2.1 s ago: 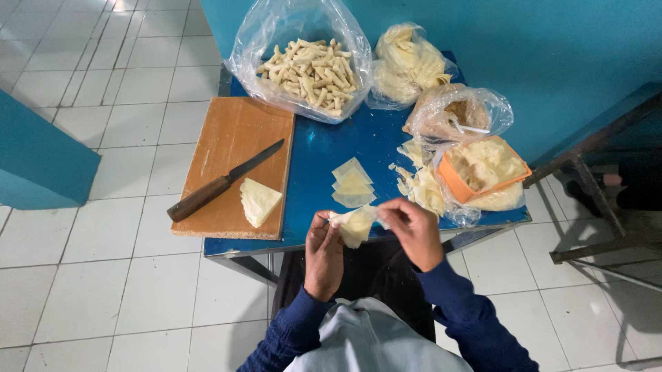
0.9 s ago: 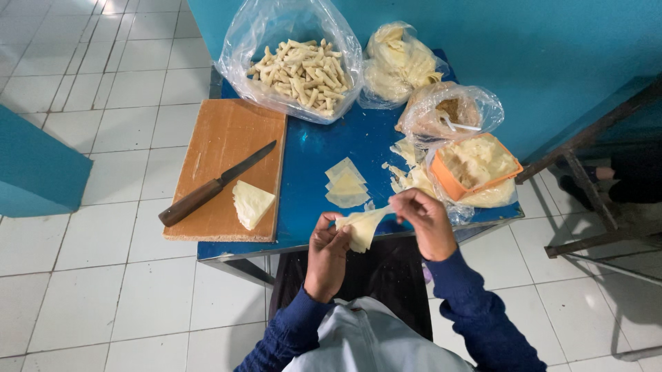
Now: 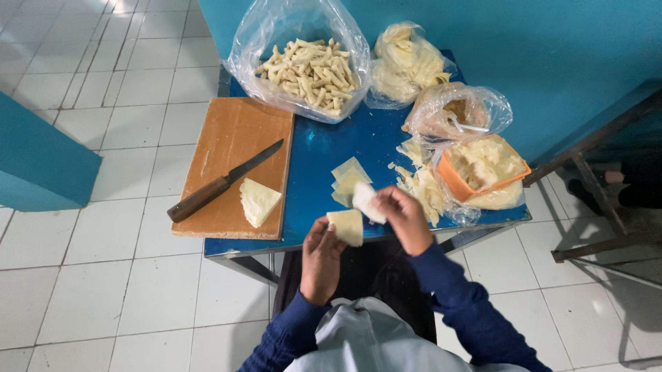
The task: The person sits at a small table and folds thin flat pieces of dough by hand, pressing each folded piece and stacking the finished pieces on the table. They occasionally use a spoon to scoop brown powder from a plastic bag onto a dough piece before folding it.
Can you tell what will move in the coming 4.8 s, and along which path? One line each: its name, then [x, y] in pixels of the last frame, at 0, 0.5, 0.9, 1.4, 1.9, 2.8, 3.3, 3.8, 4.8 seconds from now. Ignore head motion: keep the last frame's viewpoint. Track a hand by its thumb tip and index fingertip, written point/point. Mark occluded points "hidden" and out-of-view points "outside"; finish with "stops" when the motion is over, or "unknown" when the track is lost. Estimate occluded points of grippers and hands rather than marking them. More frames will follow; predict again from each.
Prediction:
thin dough piece: [346, 226] [327, 229] [337, 220] [343, 217] [345, 216] [326, 224] [320, 241] [333, 227] [357, 210]
thin dough piece: hidden hidden hidden hidden hidden [383, 205] [358, 199] stops
thin dough piece: [368, 202] [355, 194] [355, 195] [355, 195] [355, 195] [355, 195] hidden hidden hidden
left hand: [330, 224]/[339, 217] [306, 227]/[315, 227] [321, 220]/[323, 221] [333, 224]/[337, 222] [349, 229]/[347, 229] [305, 226]/[307, 226] [312, 240]/[302, 241] [324, 228]/[315, 220] [349, 218]/[338, 196]
right hand: [374, 202]/[372, 199] [358, 209]/[355, 202] [345, 229]/[349, 217] [344, 226]/[351, 218] [355, 222]/[351, 220] [389, 204]/[383, 192] [361, 209]/[355, 198] [362, 219]/[355, 193] [376, 207]/[378, 179]

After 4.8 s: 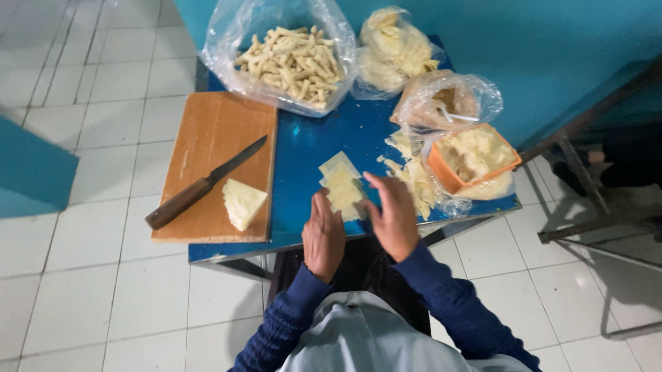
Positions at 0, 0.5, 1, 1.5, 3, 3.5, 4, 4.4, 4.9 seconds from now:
left hand: [339, 213]/[326, 190] [337, 212]/[325, 191] [339, 213]/[326, 190] [338, 215]/[330, 195] [343, 215]/[333, 204] [340, 215]/[332, 206] [342, 209]/[330, 179] stops
right hand: [365, 201]/[366, 173] [453, 190]/[466, 167] [440, 179]/[448, 161] [375, 204]/[358, 190] [462, 164]/[450, 154] [469, 155]/[455, 156] [369, 187]/[343, 176] [378, 184]/[342, 180] [380, 156]/[342, 147]

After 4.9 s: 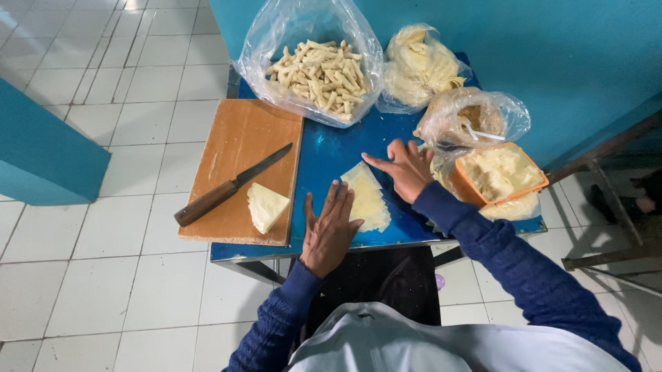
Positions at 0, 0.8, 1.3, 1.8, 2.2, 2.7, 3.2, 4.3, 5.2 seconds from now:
white plastic spoon: [484, 134] [479, 134] [476, 133] [481, 128] [488, 117] [489, 121] [492, 125] [505, 123] [497, 126]
left hand: [361, 222]/[350, 191] [357, 216]/[348, 193] [352, 215]/[346, 192] [350, 215]/[346, 193] [350, 216]/[345, 194] [349, 217]/[345, 194] [343, 213]/[343, 188] [343, 221]/[334, 220] [342, 220]/[336, 219]
right hand: [400, 169]/[362, 158] [480, 119]/[472, 120] [492, 132]/[487, 131] [505, 120]/[496, 123] [514, 105]/[508, 106] [505, 117]/[503, 114] [516, 121]/[516, 118] [531, 120]/[530, 116] [525, 125]/[522, 120]

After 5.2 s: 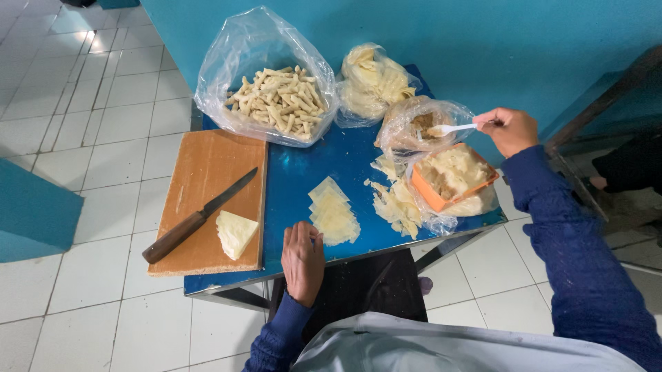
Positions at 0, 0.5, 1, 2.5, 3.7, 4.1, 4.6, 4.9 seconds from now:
white plastic spoon: [454, 128] [401, 161] [352, 225] [426, 150] stops
left hand: [319, 236]/[313, 236] [322, 236]/[313, 230] [326, 237]/[317, 228] [323, 237]/[319, 233] [340, 248]/[330, 229] [331, 227]/[331, 227] [331, 228]/[332, 228] [316, 222]/[321, 218]
right hand: [479, 124]/[476, 120] [432, 157]/[428, 154] [378, 222]/[370, 219] [363, 231]/[368, 225] [358, 238]/[349, 229] [346, 219]/[347, 215] [346, 231]/[340, 224] [347, 228]/[339, 223]

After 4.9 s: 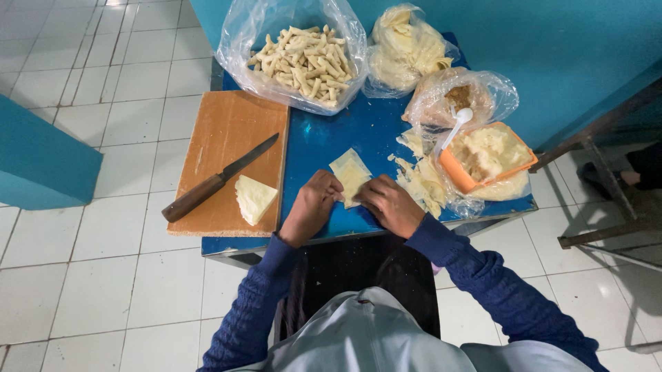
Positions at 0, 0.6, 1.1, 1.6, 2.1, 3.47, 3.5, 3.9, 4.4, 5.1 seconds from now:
white plastic spoon: [457, 127] [457, 127] [457, 127] [457, 127] [457, 127] [458, 126] [457, 128] [439, 142] [465, 109] [487, 95]
left hand: [333, 195]/[338, 191] [348, 198]/[347, 201] [348, 206]/[346, 196] [347, 202]/[348, 190] [340, 196]/[332, 182] stops
right hand: [363, 204]/[355, 198] [360, 198]/[357, 193] [355, 193]/[355, 193] [357, 194]/[359, 188] [370, 196]/[359, 177] [461, 104]/[455, 102] [462, 111]/[457, 109] [441, 140]/[443, 136] [459, 118]/[458, 110] [499, 80]/[501, 86]

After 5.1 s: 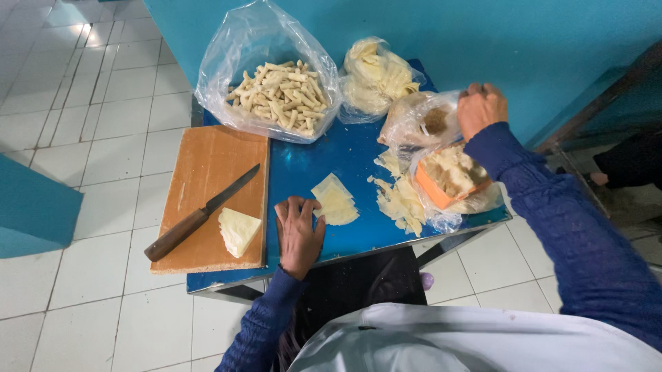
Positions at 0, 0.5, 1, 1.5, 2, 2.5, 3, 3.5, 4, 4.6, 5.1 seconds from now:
white plastic spoon: [455, 114] [447, 115] [456, 122] [460, 121] [452, 129] [358, 205] [355, 214] [447, 123] [435, 131] stops
left hand: [322, 219]/[317, 207] [323, 219]/[318, 206] [322, 223]/[314, 221] [321, 219]/[320, 222] [323, 215]/[319, 214] [323, 214]/[316, 204] [326, 213]/[320, 201] [336, 220]/[329, 200] [337, 228]/[330, 204] [340, 229]/[335, 208] [335, 214]/[335, 214]
right hand: [465, 99]/[468, 104] [461, 106]/[455, 112] [474, 115]/[469, 118] [482, 117]/[478, 116] [485, 134]/[475, 129] [378, 202]/[375, 200] [388, 219]/[375, 210] [461, 116]/[466, 109] [364, 214]/[367, 212] [359, 217]/[351, 209] [349, 202]/[351, 200]

